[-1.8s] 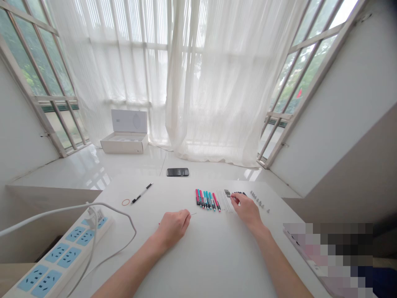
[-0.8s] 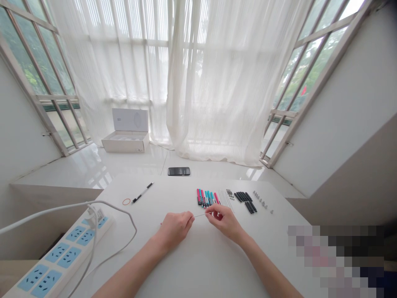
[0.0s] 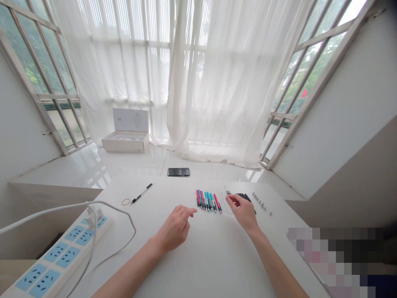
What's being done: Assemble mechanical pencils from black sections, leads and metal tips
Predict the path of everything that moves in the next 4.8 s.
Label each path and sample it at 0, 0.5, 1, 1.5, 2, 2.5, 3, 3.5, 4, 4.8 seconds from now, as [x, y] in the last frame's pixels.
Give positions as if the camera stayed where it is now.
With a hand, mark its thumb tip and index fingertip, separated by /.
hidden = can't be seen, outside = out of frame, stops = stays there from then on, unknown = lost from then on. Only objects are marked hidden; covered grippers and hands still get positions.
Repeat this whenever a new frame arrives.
pink pencil barrel with black clip: hidden hidden [188, 211] [186, 213] [192, 212] [199, 204] [220, 201] [217, 202] [214, 200] [212, 203]
clear pencil barrel with black clip: [140, 196] [140, 196] [140, 196] [140, 196] [140, 196] [140, 196] [144, 191] [149, 191] [158, 196] [191, 219]
black pencil grip section: [149, 186] [149, 186] [149, 186] [149, 186] [149, 186] [149, 186] [150, 186] [152, 187] [163, 192] [199, 220]
metal pencil tip: [152, 184] [152, 184] [152, 184] [152, 184] [152, 184] [152, 184] [154, 184] [153, 184] [167, 189] hidden
left hand: [185, 220]/[197, 215] [181, 218]/[198, 208] [190, 213]/[192, 212] [186, 203]/[187, 207] [190, 205]/[188, 208] [185, 204]/[184, 209] [150, 197]/[151, 191] [146, 199]/[151, 196] [150, 202]/[157, 197] [191, 223]/[192, 220]
right hand: [225, 198]/[226, 201] [227, 201]/[226, 200] [228, 203]/[225, 202] [225, 203]/[223, 205] [196, 224]/[195, 224] [207, 212]/[206, 213] [224, 205]/[227, 211] [220, 207]/[221, 212] [219, 209]/[215, 206] [202, 213]/[207, 228]

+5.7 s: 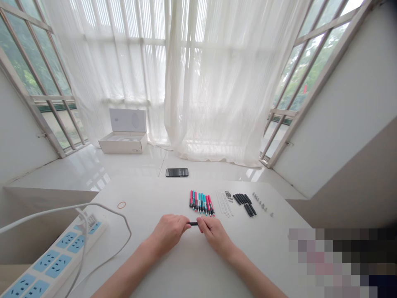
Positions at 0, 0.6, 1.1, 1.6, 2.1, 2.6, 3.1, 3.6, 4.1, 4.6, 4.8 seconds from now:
clear pencil barrel with black clip: [187, 223] [188, 225] [182, 226] [177, 227] [171, 227] [171, 228] [173, 227] hidden hidden hidden hidden
metal pencil tip: hidden hidden [196, 223] [195, 221] [236, 194] [264, 213] [265, 215] [267, 217] stops
right hand: [198, 219]/[204, 234] [200, 224]/[200, 230] [198, 225]/[196, 227] [198, 226]/[195, 226] [238, 198]/[235, 195] [267, 216]/[265, 218] [236, 200]/[236, 205] [195, 222]/[200, 232] [196, 221]/[200, 234] [196, 226]/[195, 224] [197, 225]/[195, 226]

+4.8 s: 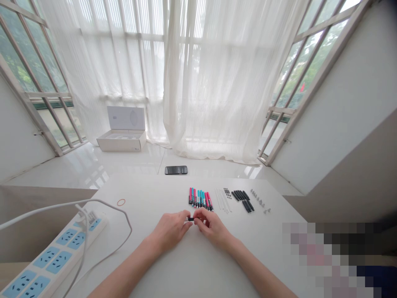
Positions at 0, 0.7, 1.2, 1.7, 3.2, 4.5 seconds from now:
clear pencil barrel with black clip: hidden hidden hidden [187, 216] [172, 220] hidden
black pencil grip section: [191, 219] [194, 218] [193, 216] [198, 213] [240, 202] hidden
right hand: [196, 220]/[195, 222] [196, 221]/[195, 218] [198, 220]/[198, 221] [200, 214]/[200, 213] [242, 202]/[241, 205] [232, 198]/[231, 199]

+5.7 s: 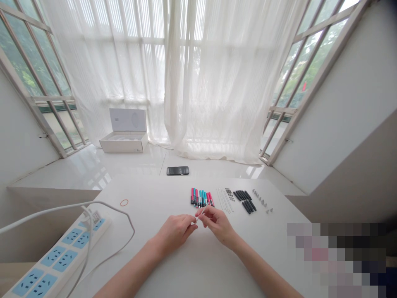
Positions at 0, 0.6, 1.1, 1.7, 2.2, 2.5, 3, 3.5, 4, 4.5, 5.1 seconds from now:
pink pencil barrel with black clip: [212, 199] [212, 199] [212, 199] [212, 199] [212, 199] [212, 199] [212, 199] [212, 199] [217, 201] [225, 203] [223, 202]
clear pencil barrel with black clip: hidden [189, 209] [192, 214] [192, 213] [192, 213] [194, 216] [196, 214] [194, 207] [182, 200] [193, 203] [190, 197]
thin pencil lead tube: [200, 215] [226, 202] [224, 203] [224, 204] [224, 204] hidden hidden hidden hidden hidden hidden
left hand: [194, 225]/[195, 227] [189, 218]/[195, 212] [192, 221]/[195, 219] [187, 219]/[194, 218] [188, 217]/[194, 215] [191, 220]/[193, 220] [191, 221]/[192, 220] [188, 215]/[184, 222] [177, 206]/[175, 211] [189, 211]/[187, 213] [185, 213]/[185, 217]
right hand: [200, 215]/[199, 219] [230, 201]/[228, 201] [227, 202]/[226, 205] [226, 202]/[225, 204] [227, 202]/[225, 203] [216, 203]/[215, 207] [207, 210]/[207, 214] [202, 214]/[201, 217] [215, 208]/[212, 206] [216, 210]/[215, 210] [222, 211]/[222, 212]

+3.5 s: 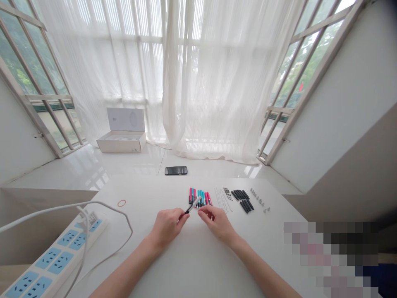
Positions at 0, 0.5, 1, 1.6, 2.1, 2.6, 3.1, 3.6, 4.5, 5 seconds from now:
pink pencil barrel with black clip: [209, 199] [213, 200] [220, 202] [220, 202] [193, 209] [187, 208] [187, 209] [188, 206] [188, 207] [194, 214]
clear pencil barrel with black clip: [192, 207] [180, 200] [191, 203] [188, 198] stops
thin pencil lead tube: hidden hidden hidden hidden hidden [229, 204] [225, 205] [223, 203] [225, 198] [213, 203]
left hand: [186, 215]/[182, 222] [175, 206]/[173, 211] [187, 211]/[185, 212] [183, 212]/[183, 217] [195, 207]/[197, 212] [188, 203]/[191, 203] [190, 206]/[193, 210] [192, 207]/[194, 212] [192, 207]/[195, 207] [196, 217]/[202, 218]
right hand: [200, 213]/[199, 217] [213, 208]/[210, 206] [214, 209]/[213, 210] [220, 211]/[220, 212] [201, 225]/[201, 229] [232, 198]/[232, 202] [227, 201]/[227, 205] [225, 202]/[227, 205] [228, 199]/[229, 205] [209, 207]/[208, 207]

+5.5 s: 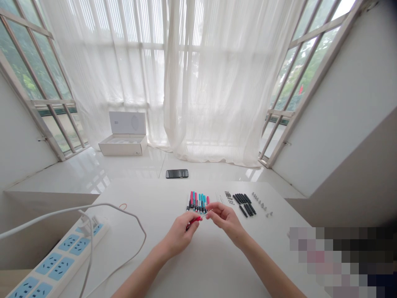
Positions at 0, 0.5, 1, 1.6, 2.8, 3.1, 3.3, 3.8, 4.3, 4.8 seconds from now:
thin pencil lead tube: [208, 213] [207, 213] [205, 217] [202, 218] [200, 215] [201, 215] [200, 216] [200, 220] stops
small metal spring: hidden hidden hidden hidden [216, 208] [209, 212] [205, 216] [203, 219] stops
left hand: [199, 223]/[203, 224] [198, 223]/[203, 225] [200, 223]/[202, 229] [198, 223]/[195, 232] [192, 221]/[192, 227] stops
right hand: [208, 213]/[206, 211] [207, 214]/[206, 217] [206, 216]/[204, 219] [224, 200]/[221, 201] [219, 205]/[219, 206] [210, 212]/[212, 213] [208, 214]/[209, 215] [205, 221]/[205, 222] [218, 209]/[219, 211] [241, 209]/[241, 212]

